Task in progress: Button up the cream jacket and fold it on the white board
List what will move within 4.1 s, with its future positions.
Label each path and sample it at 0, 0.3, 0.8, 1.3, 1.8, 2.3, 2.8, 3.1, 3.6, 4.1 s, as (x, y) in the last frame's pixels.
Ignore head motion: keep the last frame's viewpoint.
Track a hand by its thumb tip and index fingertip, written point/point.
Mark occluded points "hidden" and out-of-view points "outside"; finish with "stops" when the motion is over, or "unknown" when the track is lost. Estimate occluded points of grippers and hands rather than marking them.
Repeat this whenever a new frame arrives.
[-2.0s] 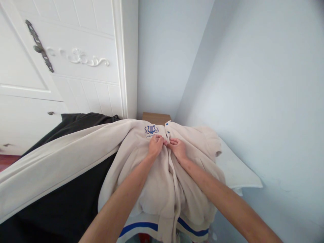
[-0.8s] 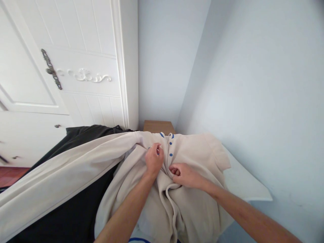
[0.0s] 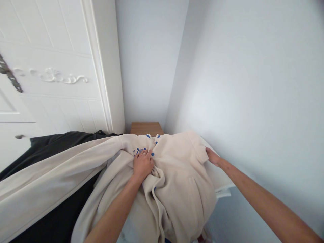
cream jacket with blue trim: (154, 186) (157, 186) (162, 179) (161, 181) (161, 176) (161, 169) (163, 170) (163, 169) (163, 171) (165, 177)
left hand: (151, 158)/(152, 151) (156, 161)/(151, 151) (155, 158)/(147, 148) (150, 150)/(146, 140) (145, 147)/(144, 144) (147, 149)/(146, 142) (158, 157)/(157, 150) (158, 157)/(157, 149) (157, 155)/(155, 148) (159, 160)/(155, 153)
right hand: (197, 155)/(194, 153) (206, 142)/(204, 142) (217, 109)/(214, 108) (208, 139)/(214, 144) (151, 143)/(153, 135) (154, 138)/(152, 139) (158, 134)/(161, 134) (152, 135)/(154, 134) (152, 139)/(152, 135) (156, 138)/(155, 138)

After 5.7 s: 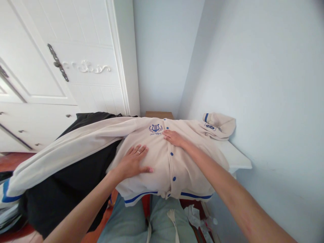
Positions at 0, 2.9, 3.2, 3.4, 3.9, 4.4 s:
left hand: (153, 170)/(148, 149) (134, 179)/(134, 168) (170, 153)/(170, 143) (178, 146)/(174, 138) (171, 132)/(169, 128) (167, 125)/(164, 125)
right hand: (164, 137)/(162, 133) (223, 129)/(221, 133) (228, 115)/(234, 119) (222, 103)/(227, 107) (223, 132)/(217, 126) (182, 123)/(187, 119)

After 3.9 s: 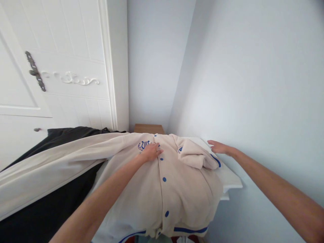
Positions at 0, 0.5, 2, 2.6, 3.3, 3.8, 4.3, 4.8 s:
left hand: (163, 150)/(160, 145) (158, 143)/(154, 142) (161, 146)/(155, 140) (156, 146)/(153, 143) (142, 156)/(140, 149) (149, 174)/(149, 167) (118, 210)/(116, 183) (102, 242)/(92, 222)
right hand: (213, 150)/(207, 143) (173, 139)/(177, 135) (211, 138)/(211, 135) (184, 156)/(181, 150) (171, 156)/(169, 150) (176, 185)/(171, 172) (198, 197)/(191, 179) (226, 209)/(228, 199)

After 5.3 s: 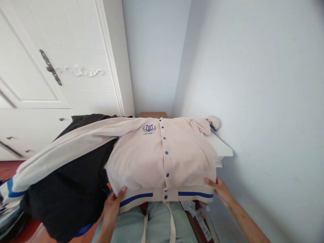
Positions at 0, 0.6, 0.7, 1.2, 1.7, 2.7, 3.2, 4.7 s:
left hand: (125, 187)/(124, 188) (121, 198)/(126, 195) (122, 198)/(127, 196) (120, 197)/(121, 195) (129, 170)/(127, 163) (144, 132)/(141, 128) (139, 129)/(135, 126) (167, 133)/(165, 128)
right hand: (206, 179)/(205, 176) (212, 187)/(205, 180) (209, 191)/(203, 183) (210, 189)/(212, 189) (192, 160)/(193, 151) (176, 137)/(177, 131) (182, 130)/(183, 126) unknown

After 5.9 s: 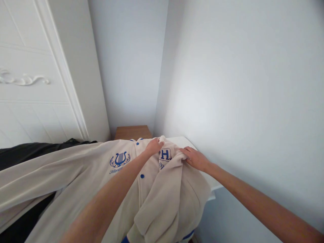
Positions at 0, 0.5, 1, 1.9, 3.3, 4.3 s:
cream jacket with blue trim: (142, 192) (141, 190) (144, 187) (137, 204) (141, 196) (146, 196)
left hand: (163, 142)/(160, 143) (163, 135)/(162, 138) (166, 137)/(164, 136) (166, 196)/(156, 181) (176, 218)/(170, 187) (139, 191)/(150, 192)
right hand: (188, 158)/(180, 150) (193, 155)/(191, 152) (179, 162)/(174, 158) (190, 208)/(179, 197) (162, 144)/(162, 140) (145, 148)/(145, 141)

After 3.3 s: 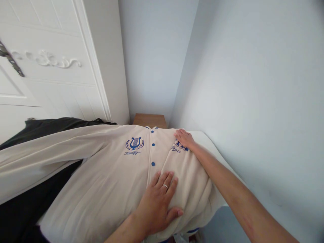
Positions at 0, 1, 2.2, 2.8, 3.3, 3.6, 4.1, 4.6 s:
cream jacket with blue trim: (149, 181) (154, 182) (113, 205) (139, 206) (145, 198) (143, 202) (143, 217) (148, 195)
left hand: (181, 214)/(179, 181) (146, 179)/(157, 182) outside (101, 189)/(107, 169) (92, 178)/(100, 167) (96, 173)/(104, 167) (103, 178)/(107, 170) (93, 176)/(99, 172)
right hand: (175, 135)/(176, 132) (158, 137)/(159, 130) outside (149, 197)/(154, 187) (115, 203)/(121, 163) (132, 208)/(127, 178) outside (127, 164)/(133, 157)

